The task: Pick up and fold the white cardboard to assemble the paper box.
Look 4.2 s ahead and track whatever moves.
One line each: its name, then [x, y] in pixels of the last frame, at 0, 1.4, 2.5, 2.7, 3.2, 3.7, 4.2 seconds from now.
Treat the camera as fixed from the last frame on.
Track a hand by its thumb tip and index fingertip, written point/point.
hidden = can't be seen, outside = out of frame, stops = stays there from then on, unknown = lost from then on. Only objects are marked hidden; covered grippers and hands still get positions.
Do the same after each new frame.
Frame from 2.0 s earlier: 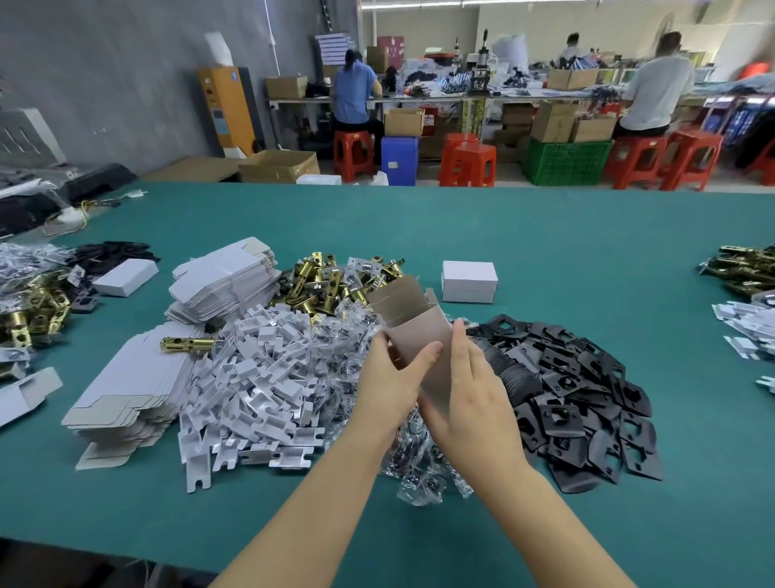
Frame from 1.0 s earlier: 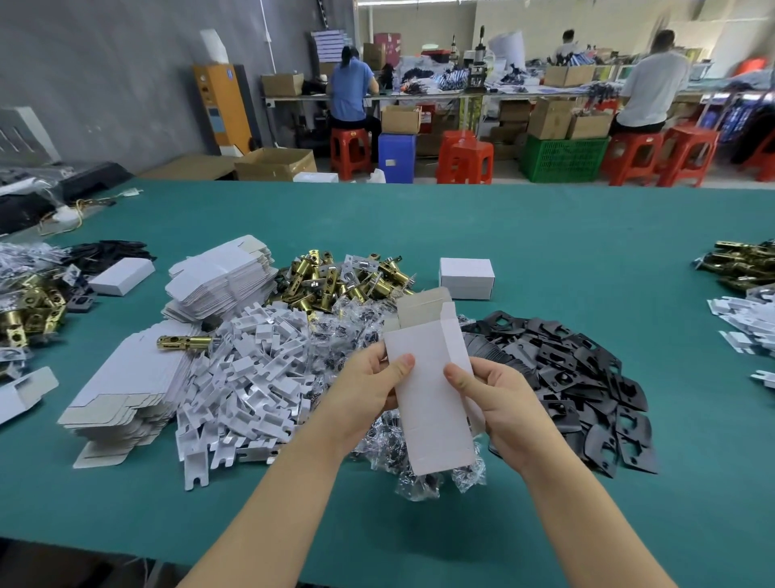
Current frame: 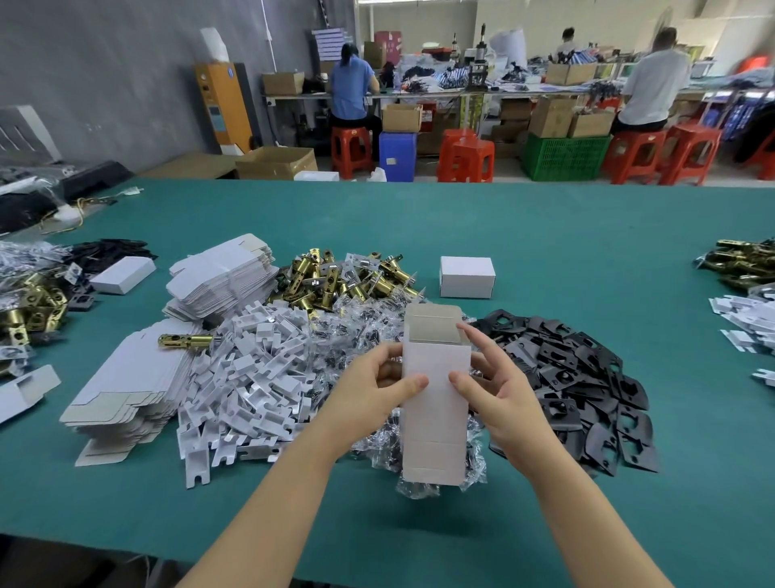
white cardboard box: [435, 398] [433, 424] [460, 440] [464, 440] [459, 443] [461, 448] [465, 459]
left hand: [425, 377]/[418, 347] [416, 365]/[423, 349] [423, 374]/[425, 375] [425, 378]/[428, 378] [427, 383]/[423, 375] [438, 361]/[452, 373] [460, 387]/[456, 387]
right hand: [449, 372]/[456, 325] [454, 378]/[444, 360] [462, 379]/[452, 359] [463, 377]/[450, 361] [469, 406]/[444, 403] [468, 406]/[445, 397] [464, 414]/[454, 385]

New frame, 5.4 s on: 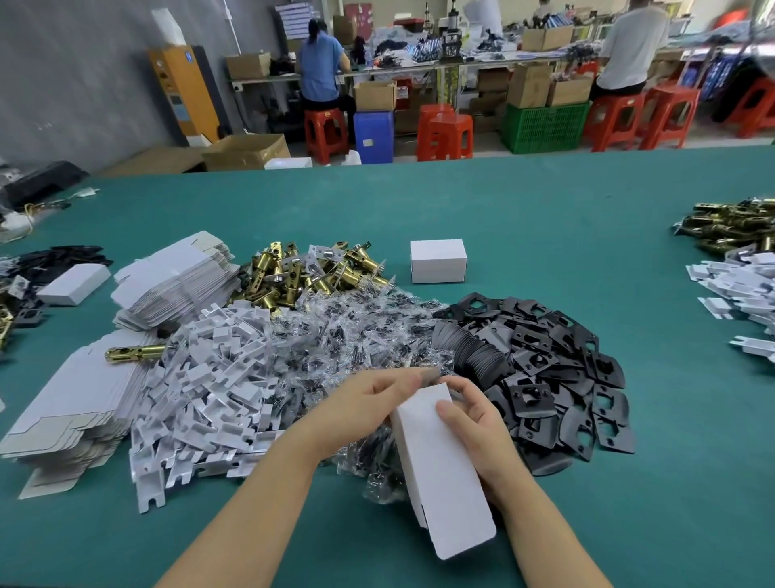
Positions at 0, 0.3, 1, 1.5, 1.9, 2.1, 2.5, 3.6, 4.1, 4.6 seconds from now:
white cardboard box: [441, 463] [438, 462] [437, 467] [440, 474] [432, 463] [428, 451] [426, 455] [425, 458] [431, 460] [434, 461]
left hand: [420, 376]/[441, 368] [421, 397]/[438, 373] [422, 385]/[432, 395] [427, 398]/[439, 395] [416, 379]/[427, 385] [403, 366]/[414, 375] [403, 375]/[411, 374] stops
right hand: [434, 406]/[431, 387] [432, 406]/[438, 386] [428, 406]/[427, 390] [429, 400]/[430, 397] [430, 405]/[429, 388] [423, 414]/[420, 378] [421, 420]/[416, 377] [417, 424]/[412, 382] [424, 416]/[417, 378] [427, 410]/[417, 377]

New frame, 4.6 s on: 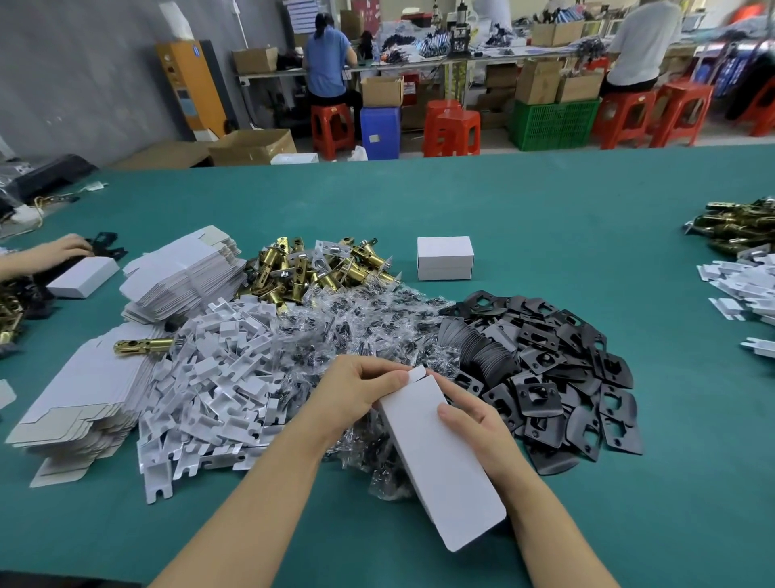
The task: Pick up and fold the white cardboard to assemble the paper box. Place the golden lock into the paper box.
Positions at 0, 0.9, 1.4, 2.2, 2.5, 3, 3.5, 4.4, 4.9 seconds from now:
white cardboard box: [440, 458] [432, 465] [436, 463] [439, 462] [442, 464] [453, 422] [416, 369] [427, 363] [427, 364]
left hand: [408, 375]/[416, 370] [411, 379]/[407, 387] [406, 376]/[419, 375] [432, 391]/[434, 377] [427, 390]/[435, 384] [433, 419]/[448, 377] [417, 393]/[419, 369] [311, 287]/[330, 255] [307, 292]/[326, 288]
right hand: [433, 407]/[423, 374] [426, 414]/[425, 368] [430, 410]/[426, 370] [449, 390]/[448, 388] [449, 391]/[445, 392] [459, 380]/[427, 387] [423, 409]/[423, 388] [432, 403]/[434, 388] [433, 404]/[435, 388]

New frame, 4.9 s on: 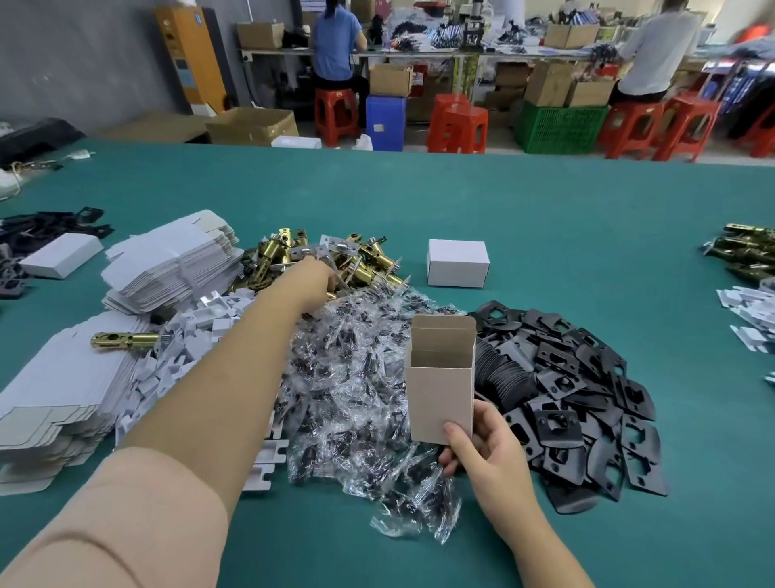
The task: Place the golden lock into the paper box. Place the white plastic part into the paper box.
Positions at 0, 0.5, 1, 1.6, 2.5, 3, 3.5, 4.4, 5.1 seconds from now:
white cardboard box: [441, 382] [440, 381] [439, 382] [432, 395] [434, 391] [434, 393] [453, 388] [448, 389] [446, 389]
golden lock latch: hidden [329, 299] [303, 232] [403, 342] hidden hidden hidden hidden hidden
left hand: [310, 290]/[330, 287] [306, 300]/[326, 296] [292, 238]/[289, 229] [412, 375]/[409, 341] [428, 365]/[421, 363] [421, 379]/[428, 381] [345, 336]/[346, 353] [239, 368]/[245, 331] [321, 338]/[331, 339]

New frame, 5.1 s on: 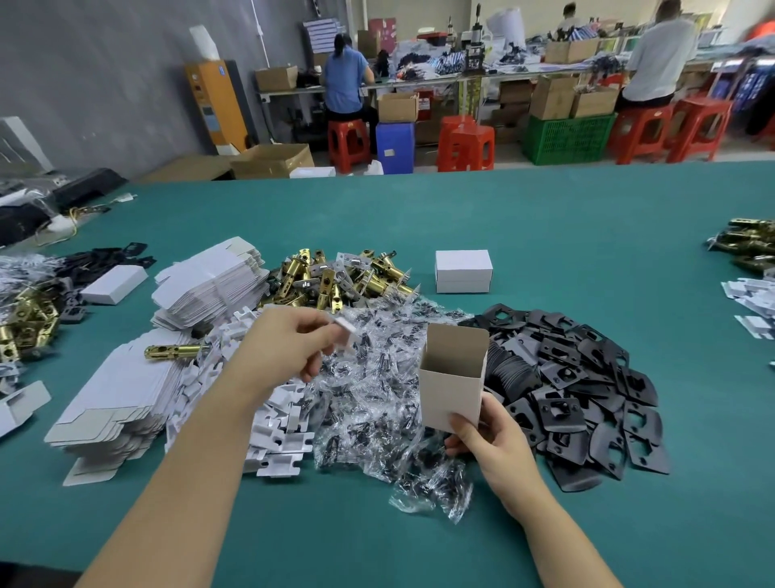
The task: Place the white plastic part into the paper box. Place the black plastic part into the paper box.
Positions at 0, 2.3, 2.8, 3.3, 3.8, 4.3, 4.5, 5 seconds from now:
black plastic plate: hidden hidden [522, 310] [409, 308] [450, 341] [475, 368] [471, 362] [456, 352]

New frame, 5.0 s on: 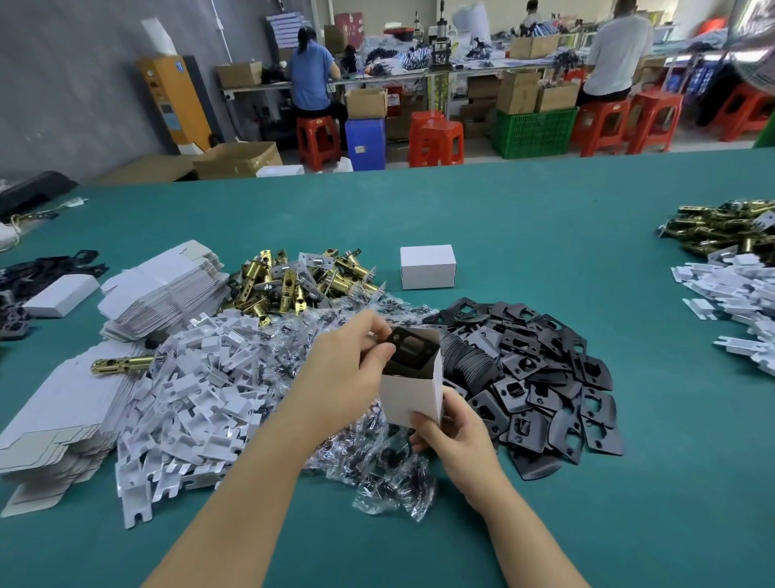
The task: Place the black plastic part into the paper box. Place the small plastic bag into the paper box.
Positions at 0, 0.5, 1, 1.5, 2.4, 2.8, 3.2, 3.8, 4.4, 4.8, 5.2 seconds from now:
white cardboard box: [412, 383] [407, 381] [414, 385] [417, 375] [426, 374] [428, 371] [428, 373] [426, 374] [430, 373] [436, 369] [440, 375]
small plastic bag of screws: hidden hidden hidden hidden hidden hidden [299, 383] [405, 336] [429, 353] hidden hidden
left hand: [386, 344]/[389, 348] [378, 353]/[383, 358] [414, 356]/[419, 360] [371, 333]/[379, 317] [325, 378]/[332, 365] [276, 375]/[279, 369] [310, 379]/[305, 373] [388, 321]/[400, 313] [424, 335]/[424, 324] [429, 351]/[441, 350] [436, 363]/[447, 339]

